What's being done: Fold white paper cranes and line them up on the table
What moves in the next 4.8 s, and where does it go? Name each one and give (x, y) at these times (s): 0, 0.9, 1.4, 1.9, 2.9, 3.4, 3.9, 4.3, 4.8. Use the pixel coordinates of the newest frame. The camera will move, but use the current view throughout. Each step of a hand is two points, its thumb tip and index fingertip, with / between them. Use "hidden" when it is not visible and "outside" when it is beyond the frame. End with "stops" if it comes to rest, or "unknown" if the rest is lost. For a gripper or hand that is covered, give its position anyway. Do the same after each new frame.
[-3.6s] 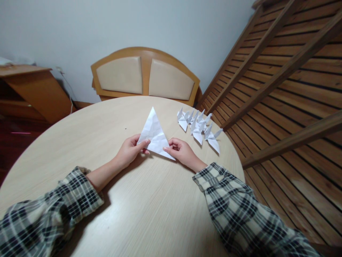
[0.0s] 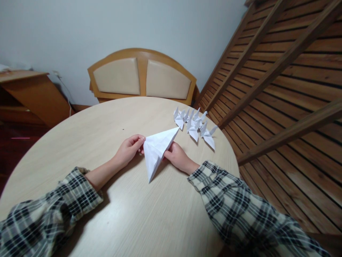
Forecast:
white origami paper sheet: (157, 148) (164, 142) (166, 139) (160, 141) (150, 145) (150, 146) (153, 147) (154, 149) (152, 154)
left hand: (147, 139)/(146, 145) (155, 147)/(156, 140) (157, 154)/(158, 134) (149, 149)/(155, 133) (148, 144)/(151, 137) (151, 145)/(152, 141) (146, 151)/(153, 142) (140, 138)/(147, 140) (146, 145)/(145, 149)
right hand: (160, 152)/(157, 146) (163, 149)/(161, 151) (161, 146)/(156, 144) (160, 148)/(158, 132) (164, 153)/(154, 133) (168, 154)/(153, 136) (171, 151)/(156, 137) (169, 151)/(154, 140) (168, 153)/(152, 147)

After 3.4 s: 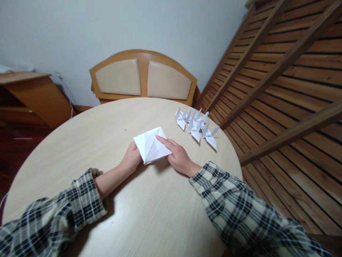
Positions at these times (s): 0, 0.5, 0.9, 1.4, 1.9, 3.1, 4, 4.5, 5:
white origami paper sheet: (152, 146) (156, 147) (156, 149) (154, 154) (152, 154) (148, 146) (148, 140) stops
left hand: (153, 145)/(154, 141) (148, 151)/(155, 142) (143, 138)/(149, 140) (148, 145)/(147, 149) (147, 143)/(147, 146) (139, 134)/(139, 141) (149, 145)/(150, 144) stops
right hand: (170, 154)/(155, 136) (173, 151)/(158, 137) (171, 151)/(157, 140) (170, 153)/(154, 147) (167, 154)/(154, 153) (161, 151)/(156, 150) (166, 142)/(162, 132) (164, 144)/(162, 133) (163, 150)/(157, 136)

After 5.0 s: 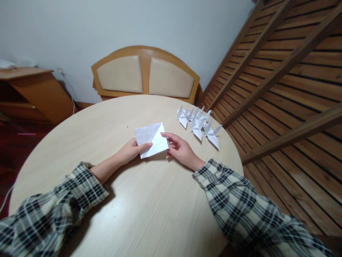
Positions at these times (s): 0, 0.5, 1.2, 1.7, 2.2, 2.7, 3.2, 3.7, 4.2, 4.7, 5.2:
white origami paper sheet: (151, 140) (151, 141) (157, 139) (159, 139) (158, 138) (158, 138) (158, 138) (159, 139) (159, 139) (161, 136) (162, 136)
left hand: (152, 145)/(153, 143) (151, 145)/(151, 146) (153, 151)/(151, 150) (155, 151)/(153, 150) (155, 149)/(153, 149) (156, 146)/(152, 153) (155, 146)/(152, 153) (156, 147)/(154, 151) (156, 150)/(150, 161) (156, 151)/(151, 160) (148, 139)/(141, 157)
right hand: (166, 148)/(160, 134) (166, 150)/(157, 146) (166, 140)/(165, 143) (167, 139)/(167, 142) (165, 140)/(171, 141) (166, 140)/(172, 140) (167, 139)/(175, 136) (161, 145)/(162, 148) (161, 144)/(163, 146) (167, 137)/(167, 143) (171, 133)/(170, 140)

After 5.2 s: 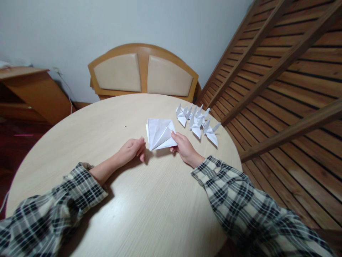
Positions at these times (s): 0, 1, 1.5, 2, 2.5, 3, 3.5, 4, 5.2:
white origami paper sheet: (161, 134) (160, 151) (161, 153) (160, 154) (157, 153) (156, 152) (158, 140) (162, 135) (161, 135)
left hand: (146, 138)/(139, 156) (147, 145)/(149, 142) (148, 148)/(150, 146) (154, 150)/(149, 150) (155, 149)/(148, 149) (155, 149)/(149, 144) (152, 141)/(147, 127) (156, 148)/(157, 139) (155, 146)/(157, 144)
right hand: (169, 131)/(169, 139) (165, 142)/(167, 149) (165, 143)/(167, 150) (164, 143)/(168, 151) (162, 144)/(163, 153) (160, 149)/(162, 153) (164, 138)/(165, 143) (168, 133)/(167, 139) (167, 133)/(168, 140)

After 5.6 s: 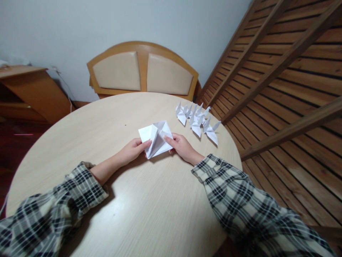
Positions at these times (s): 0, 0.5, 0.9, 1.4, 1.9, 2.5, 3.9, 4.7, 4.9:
white origami paper sheet: (156, 139) (156, 141) (155, 145) (154, 147) (154, 148) (153, 148) (156, 140) (157, 134) (158, 135)
right hand: (163, 137)/(164, 143) (163, 139)/(165, 146) (161, 144)/(161, 148) (159, 148)/(161, 152) (159, 148)/(161, 152) (158, 149)/(160, 153) (162, 137)/(164, 144) (161, 139)/(164, 148) (159, 143)/(162, 149)

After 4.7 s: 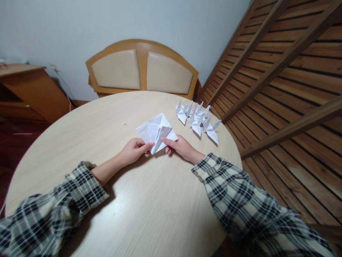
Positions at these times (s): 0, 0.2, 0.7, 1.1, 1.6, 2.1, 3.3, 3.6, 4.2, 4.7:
left hand: (155, 144)/(149, 156) (156, 145)/(150, 156) (157, 152)/(155, 158) (159, 154)/(155, 158) (158, 153)/(154, 158) (157, 151)/(155, 158) (154, 141)/(154, 156) (152, 138)/(152, 154) (154, 141)/(153, 151) (155, 144)/(152, 149)
right hand: (161, 138)/(165, 147) (159, 142)/(162, 149) (159, 142)/(163, 148) (159, 142)/(164, 150) (159, 141)/(164, 150) (161, 138)/(163, 145) (170, 139)/(166, 139) (172, 135)/(165, 141) (163, 141)/(160, 134) (163, 140)/(161, 133)

